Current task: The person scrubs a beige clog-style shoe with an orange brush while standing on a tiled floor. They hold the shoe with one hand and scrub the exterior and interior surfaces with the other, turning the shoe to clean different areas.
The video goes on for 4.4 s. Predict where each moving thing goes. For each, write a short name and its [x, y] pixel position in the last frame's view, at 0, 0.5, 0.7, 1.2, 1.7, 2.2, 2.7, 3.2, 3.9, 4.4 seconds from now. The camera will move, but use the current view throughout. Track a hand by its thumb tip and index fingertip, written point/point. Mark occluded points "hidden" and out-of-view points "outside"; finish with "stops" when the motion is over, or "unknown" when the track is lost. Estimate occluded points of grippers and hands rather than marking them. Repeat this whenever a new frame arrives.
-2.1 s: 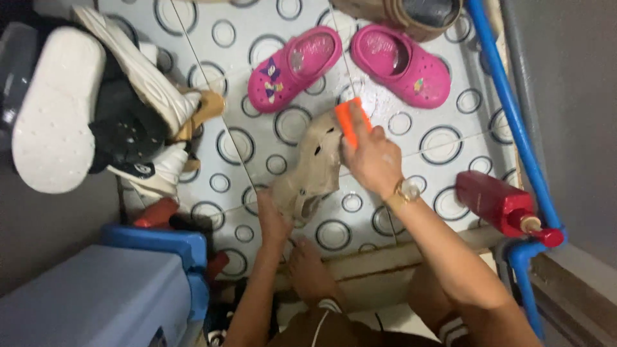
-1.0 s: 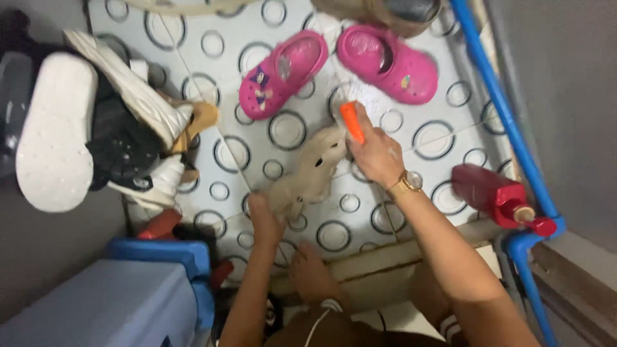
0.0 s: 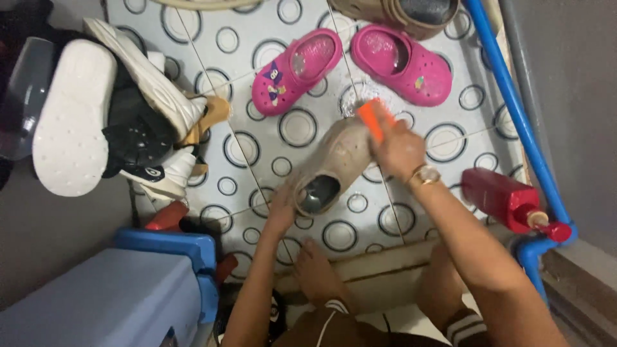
beige clog: [333, 167] [332, 156] [333, 146] [329, 150] [327, 132] [330, 147] [317, 144] [322, 149] [312, 183] [311, 180]
orange scrub brush: [373, 120] [378, 112] [336, 157] [333, 152] [323, 200] [324, 163] [305, 207] [298, 198] [325, 144] [343, 129]
left hand: [308, 182]/[301, 168] [315, 165]/[301, 166] [314, 164]/[309, 168] [313, 176]/[325, 180] [314, 167]/[337, 171] [329, 179]/[354, 175] [313, 173]/[305, 171] [280, 179]/[295, 181] [290, 194]/[285, 197] [296, 187]/[284, 187]
right hand: [371, 137]/[379, 110] [376, 126]/[383, 95] [338, 179]/[328, 153] [333, 175]/[337, 149] [326, 222]/[323, 201] [328, 184]/[318, 155] [314, 227]/[299, 201] [306, 220]/[306, 200] [327, 163]/[332, 138] [343, 145]/[351, 123]

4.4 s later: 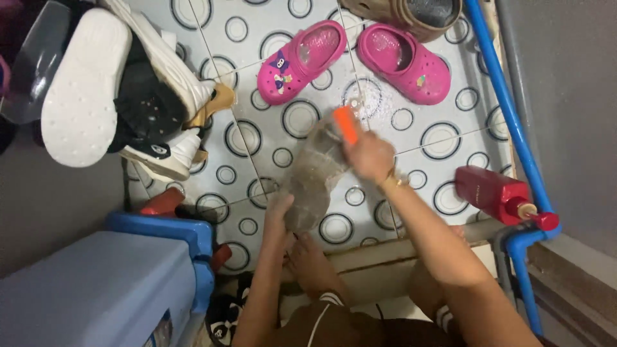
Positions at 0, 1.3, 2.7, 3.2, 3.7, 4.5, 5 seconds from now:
beige clog: [315, 172] [334, 158] [332, 166] [323, 177] [322, 176] [336, 158] [318, 160]
orange scrub brush: [345, 126] [353, 136] [378, 130] [364, 137] [361, 136] [337, 162] [339, 199]
left hand: [303, 175]/[286, 179] [334, 205]/[312, 186] [345, 202]/[321, 169] [323, 156]/[329, 162] [341, 165]/[343, 161] [366, 186]/[361, 189] [329, 172]/[325, 152]
right hand: [344, 141]/[353, 121] [355, 162]/[358, 134] [374, 146]/[378, 119] [359, 155]/[364, 127] [356, 153]/[361, 124] [340, 179]/[346, 157] [344, 215]/[340, 184]

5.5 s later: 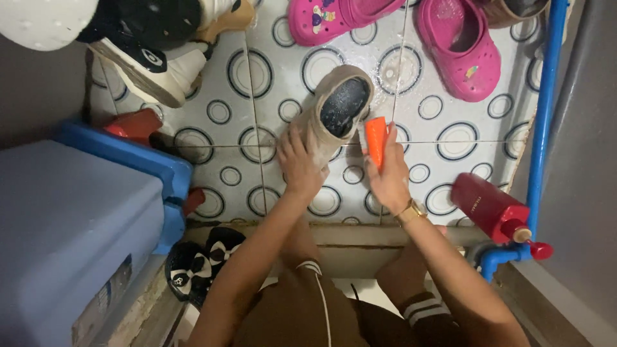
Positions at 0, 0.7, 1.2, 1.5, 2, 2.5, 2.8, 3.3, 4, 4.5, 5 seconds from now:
beige clog: [330, 118] [327, 128] [332, 139] [332, 137] [335, 143] [336, 144] [334, 142] [339, 140] [340, 143] stops
orange scrub brush: [374, 141] [343, 130] [350, 135] [350, 134] [349, 109] [348, 122] [361, 110] [353, 132] [377, 107] [364, 147] [380, 113]
left hand: [320, 164]/[308, 125] [313, 156]/[301, 101] [320, 165]/[329, 119] [318, 165]/[325, 120] [331, 169]/[314, 119] [335, 167]/[323, 123] [334, 165]/[327, 126] [338, 167]/[329, 131] [336, 167]/[334, 131] [338, 168]/[332, 132] [340, 171]/[335, 134]
right hand: [370, 157]/[395, 124] [340, 147]/[337, 117] [345, 151]/[345, 117] [343, 150]/[343, 113] [342, 138]/[348, 101] [344, 144]/[347, 103] [353, 138]/[359, 97] [348, 156]/[352, 113] [363, 131]/[375, 90] [358, 169]/[360, 128] [368, 141]/[371, 98]

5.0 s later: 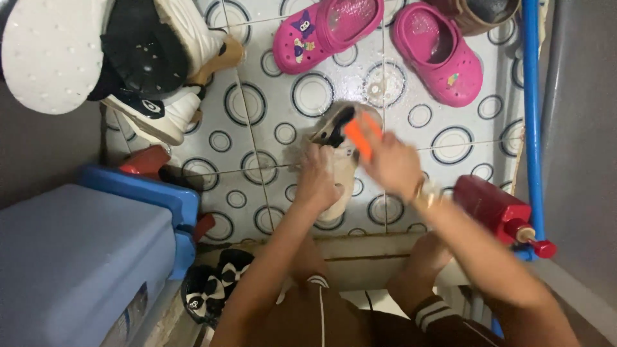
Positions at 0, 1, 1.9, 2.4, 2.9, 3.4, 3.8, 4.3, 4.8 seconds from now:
beige clog: [339, 162] [289, 126] [280, 128] [282, 130] [279, 132] [276, 134] [277, 135] [284, 132] [286, 128]
orange scrub brush: [363, 134] [377, 126] [319, 131] [448, 139] [498, 148] stops
tan clog with charms: [477, 13] [477, 13] [477, 13] [477, 13] [477, 13] outside [404, 61] [382, 112] [382, 112]
pink clog with purple cartoon charm: [327, 31] [327, 31] [327, 31] [327, 31] [327, 31] [327, 31] [306, 40] [298, 46] [298, 46]
pink clog with small green-yellow charm: [437, 54] [437, 54] [437, 54] [437, 54] [437, 54] [437, 54] [370, 139] [343, 167] [343, 167]
left hand: [339, 187]/[331, 153] [322, 165]/[316, 114] [275, 142]/[274, 97] [275, 144]/[267, 96] [277, 140]/[264, 96] [268, 133]/[266, 100] [273, 132]/[262, 96] [287, 134]/[269, 95] [282, 132]/[274, 93]
right hand: [361, 157]/[359, 117] [365, 140]/[385, 106] [313, 145]/[321, 112] [442, 149]/[477, 128] [453, 128]/[486, 91] [435, 12]/outside [395, 102]/[402, 100] [467, 68]/[505, 34] [470, 65]/[490, 48]

